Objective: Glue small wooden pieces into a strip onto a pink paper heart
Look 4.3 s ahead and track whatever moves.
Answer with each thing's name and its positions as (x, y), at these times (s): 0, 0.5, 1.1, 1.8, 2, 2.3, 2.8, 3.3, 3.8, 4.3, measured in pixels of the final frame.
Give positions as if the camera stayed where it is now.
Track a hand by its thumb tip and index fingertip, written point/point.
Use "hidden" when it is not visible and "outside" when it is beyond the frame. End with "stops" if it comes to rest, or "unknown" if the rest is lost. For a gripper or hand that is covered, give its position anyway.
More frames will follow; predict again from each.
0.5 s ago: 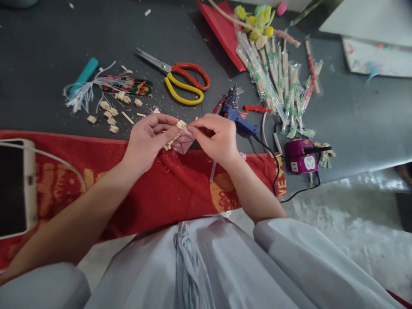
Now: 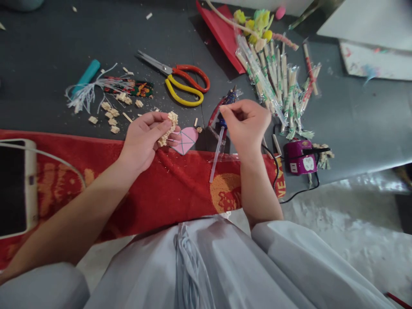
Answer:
strip of glued wooden pieces: (167, 130) (167, 129) (171, 132) (170, 130) (171, 131) (175, 133) (171, 134) (173, 140) (176, 146) (176, 148)
left hand: (179, 122)/(166, 121) (179, 120)/(167, 120) (181, 125)/(171, 122) (183, 124)/(168, 121) (184, 125)/(170, 121) (183, 128)/(175, 122) (183, 131)/(174, 124) (183, 133)/(177, 126) (188, 137)/(178, 136) (184, 137)/(177, 138)
right hand: (220, 103)/(220, 114) (180, 136)/(179, 127) (194, 119)/(197, 132) (187, 126)/(193, 137) (180, 133)/(179, 130) (179, 130)/(181, 136) (178, 137)/(181, 129) (184, 136)/(181, 133) (187, 135)/(179, 131) (185, 138)/(178, 132)

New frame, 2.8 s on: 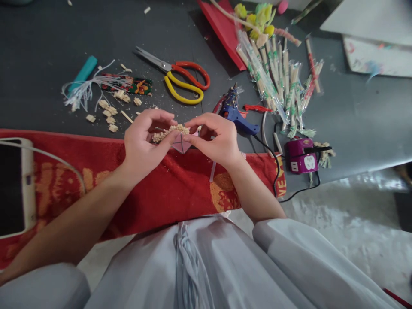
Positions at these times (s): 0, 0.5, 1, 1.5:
strip of glued wooden pieces: (171, 132) (173, 138) (175, 144) (175, 146)
left hand: (183, 129)/(173, 122) (183, 132)/(177, 125) (187, 135)/(177, 134) (183, 136)/(176, 136)
right hand: (177, 135)/(180, 128) (183, 134)/(181, 131) (186, 133)/(178, 129) (185, 136)/(177, 131)

